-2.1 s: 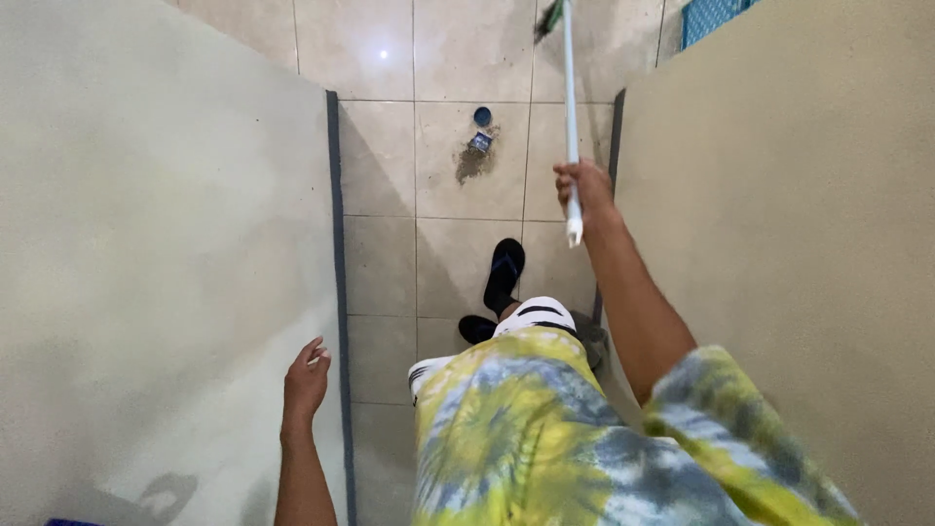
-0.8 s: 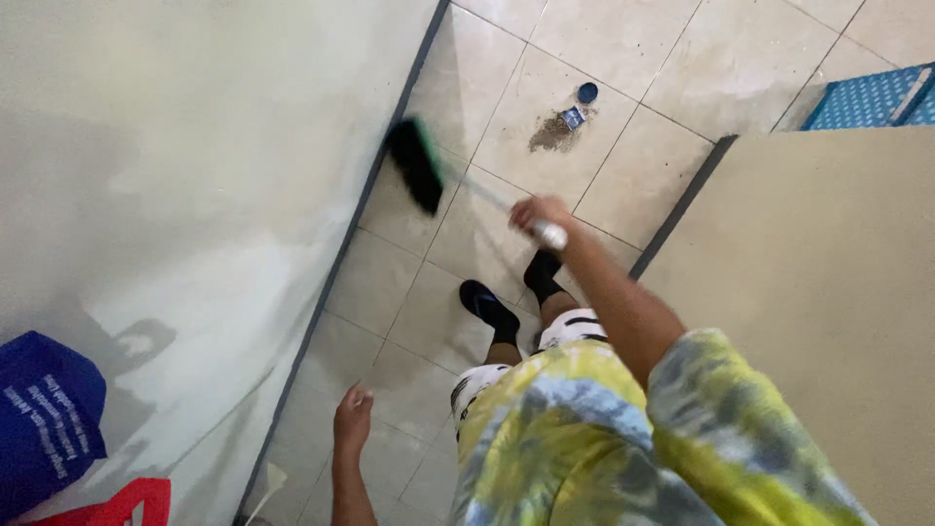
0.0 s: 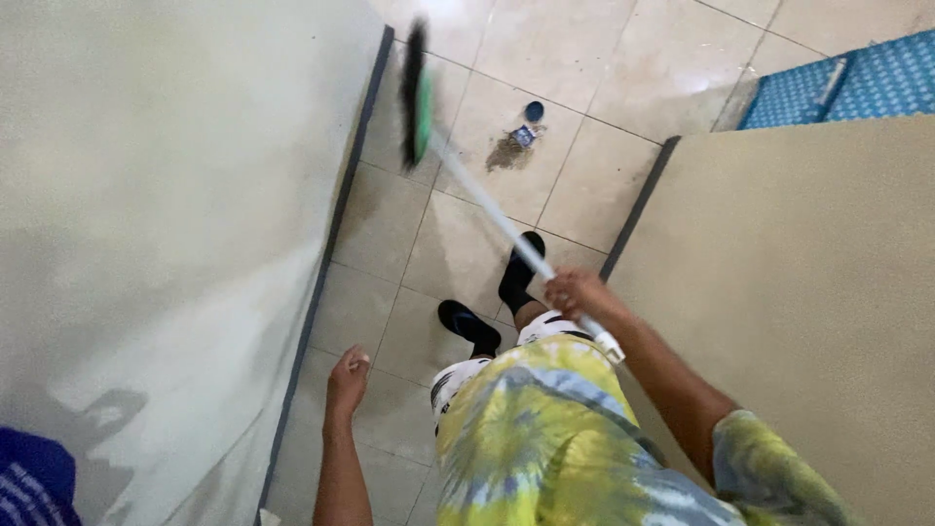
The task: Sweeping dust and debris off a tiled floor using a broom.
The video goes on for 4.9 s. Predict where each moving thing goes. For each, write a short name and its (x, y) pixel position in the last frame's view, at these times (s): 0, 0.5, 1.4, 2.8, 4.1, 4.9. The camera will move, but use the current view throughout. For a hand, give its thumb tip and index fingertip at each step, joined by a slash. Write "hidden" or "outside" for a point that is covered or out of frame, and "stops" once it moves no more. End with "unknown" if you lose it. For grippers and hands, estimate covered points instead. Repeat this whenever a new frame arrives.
broom with white handle and green head: (489, 209) (585, 188) (538, 201) (552, 151) (715, 13) (510, 140)
left hand: (367, 356)/(357, 345) (367, 345)/(356, 331) (369, 320)/(359, 306) (308, 136)/(312, 125) (412, 176)/(401, 164) (381, 213)/(373, 204)
right hand: (552, 283)/(547, 287) (632, 231)/(627, 230) (593, 259)/(584, 249) (533, 183)/(529, 185) (693, 78)/(694, 76) (570, 194)/(561, 196)

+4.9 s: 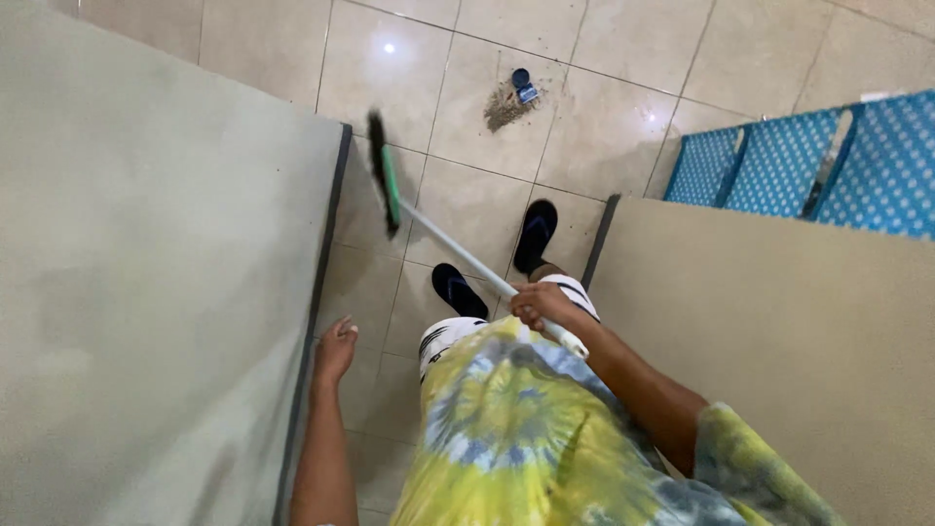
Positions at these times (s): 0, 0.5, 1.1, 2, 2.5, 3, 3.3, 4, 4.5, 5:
broom with white handle and green head: (460, 251) (579, 136) (608, 60) (620, 33) (593, 53) (621, 56) outside (456, 82) outside outside
small blue and white wrapper: (527, 94) (527, 94) (527, 94) (527, 94) (527, 94) (527, 94) (593, 10) stops
pile of brown dust: (504, 108) (504, 108) (504, 108) (504, 108) (504, 108) (504, 108) (585, 9) outside stops
left hand: (356, 327)/(348, 316) (401, 328)/(387, 321) (423, 318)/(409, 313) (418, 300)/(405, 293) (421, 284)/(407, 278) (409, 244)/(394, 235) (353, 197)/(336, 186) outside outside outside
right hand: (516, 292)/(510, 294) (632, 163)/(627, 158) (649, 99)/(642, 119) (662, 62)/(657, 61) (634, 105)/(628, 97) (674, 78)/(662, 84) (668, 37)/(662, 38) (505, 89)/(500, 91) outside outside/(241, 6)

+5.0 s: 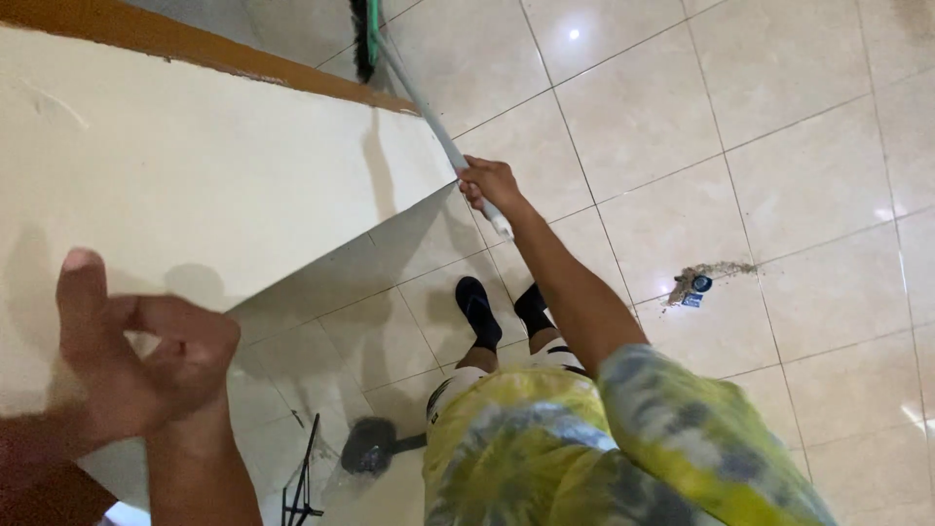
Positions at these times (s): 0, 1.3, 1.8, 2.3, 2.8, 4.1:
broom with white handle and green head: (424, 114) (580, 190) (560, 224) (650, 247) (530, 290) (618, 310)
left hand: (125, 299)/(99, 274) (156, 267)/(155, 248) (132, 258)/(133, 232) (124, 256)/(111, 236) (143, 255)/(147, 234) unknown
right hand: (462, 174)/(464, 159) (616, 243)/(609, 242) (606, 303)/(603, 281) (659, 316)/(659, 304) (564, 368)/(563, 348) (643, 371)/(636, 359)

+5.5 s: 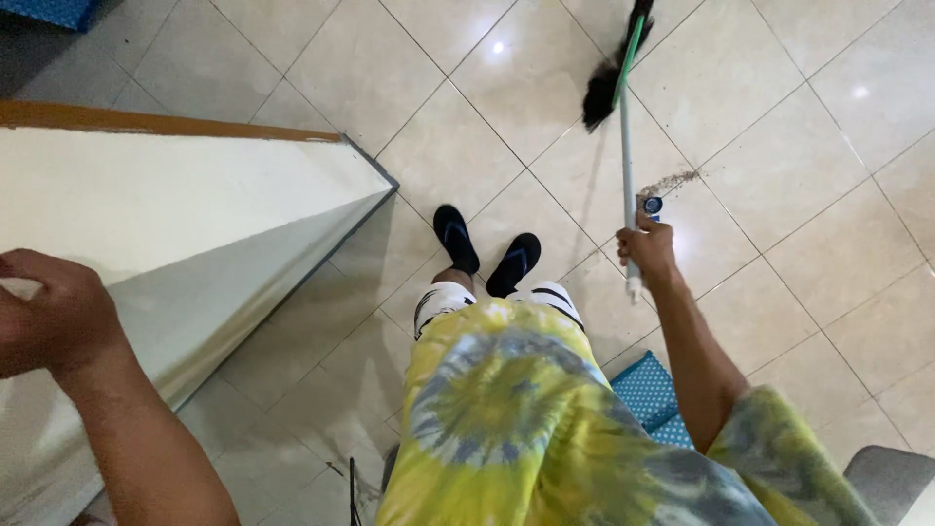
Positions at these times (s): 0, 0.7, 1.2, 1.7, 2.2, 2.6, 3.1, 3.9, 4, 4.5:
broom with white handle and green head: (627, 161) (484, 144) (569, 70) (518, 83) (784, 53) outside (734, 6) outside outside outside
left hand: outside/(29, 284) (266, 171)/(265, 158) (311, 179)/(311, 169) (315, 161)/(317, 158) (368, 76)/(367, 71) (391, 41)/(388, 39) outside outside outside outside
right hand: (620, 233)/(620, 227) (521, 191)/(513, 186) (555, 144)/(572, 134) (551, 147)/(544, 148) (738, 109)/(745, 103) (597, 82)/(598, 75) (699, 57)/(688, 66) outside (781, 4)/(762, 9) outside

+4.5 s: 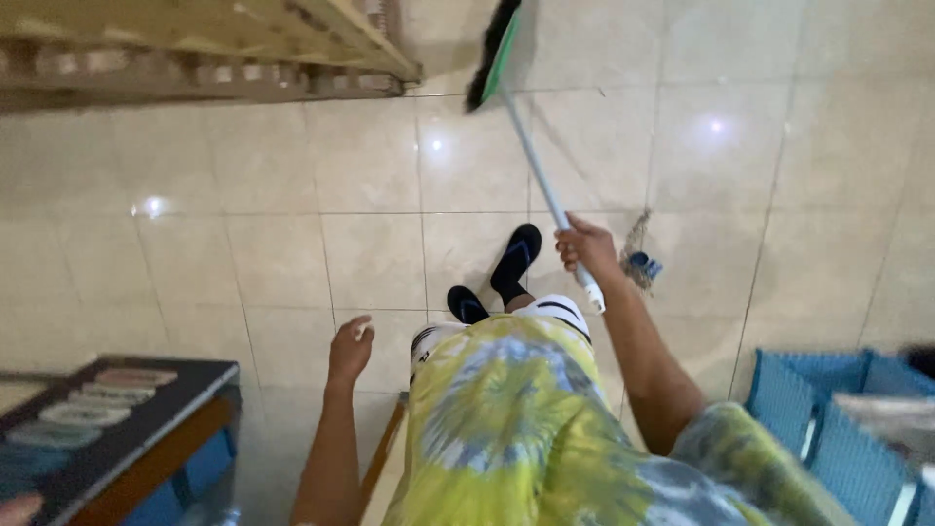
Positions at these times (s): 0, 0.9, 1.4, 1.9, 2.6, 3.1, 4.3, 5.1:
broom with white handle and green head: (538, 172) (550, 169) (568, 206) (556, 359) (591, 327) (654, 424) (718, 462) (754, 389)
pile of brown dust: (633, 248) (633, 248) (633, 248) (633, 248) (633, 248) (756, 326) (693, 209) (693, 209)
left hand: (370, 326)/(369, 316) (347, 330)/(346, 321) (293, 270)/(295, 260) (336, 238)/(340, 230) (339, 243)/(344, 233) (381, 289)/(384, 276) (502, 298)/(501, 286) (544, 270)/(538, 258)
right hand: (559, 234)/(563, 212) (561, 231)/(557, 233) (559, 268)/(567, 258) (513, 470)/(531, 457) (567, 338)/(566, 343) (611, 471)/(608, 464) (658, 510)/(672, 498) (723, 388)/(722, 392)

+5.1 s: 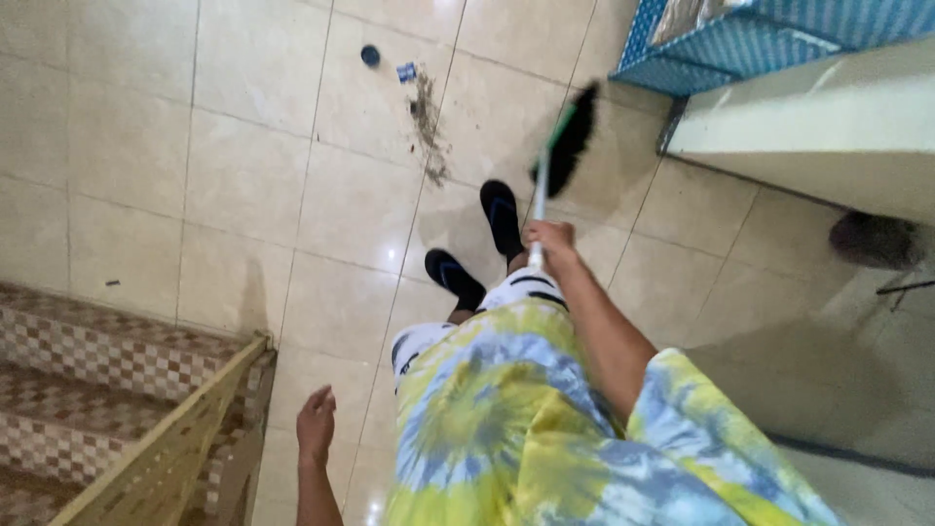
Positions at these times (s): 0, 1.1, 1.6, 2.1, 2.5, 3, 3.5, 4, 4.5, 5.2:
broom with white handle and green head: (541, 197) (550, 35) (671, 179) (505, 47) (569, 71) (470, 54) (466, 252) (486, 217) (399, 43) (466, 84)
small blue and white wrapper: (406, 72) (406, 72) (406, 72) (406, 72) (406, 72) (406, 72) (406, 72) (406, 72) (378, 37) (353, 17)
left hand: (332, 397)/(331, 388) (379, 352)/(375, 345) (384, 299)/(381, 292) (383, 341)/(379, 334) (406, 350)/(401, 344) (431, 385)/(424, 378) (509, 426)/(503, 420) (539, 430)/(532, 424) (517, 377)/(512, 374) (497, 367)/(489, 366)
right hand: (531, 228)/(532, 232) (588, 101)/(584, 93) (686, 259)/(688, 247) (534, 106)/(534, 107) (603, 156)/(602, 146) (504, 110)/(504, 111) (546, 279)/(546, 276) (537, 186)/(530, 193) (471, 48)/(466, 49) (529, 52)/(522, 56)

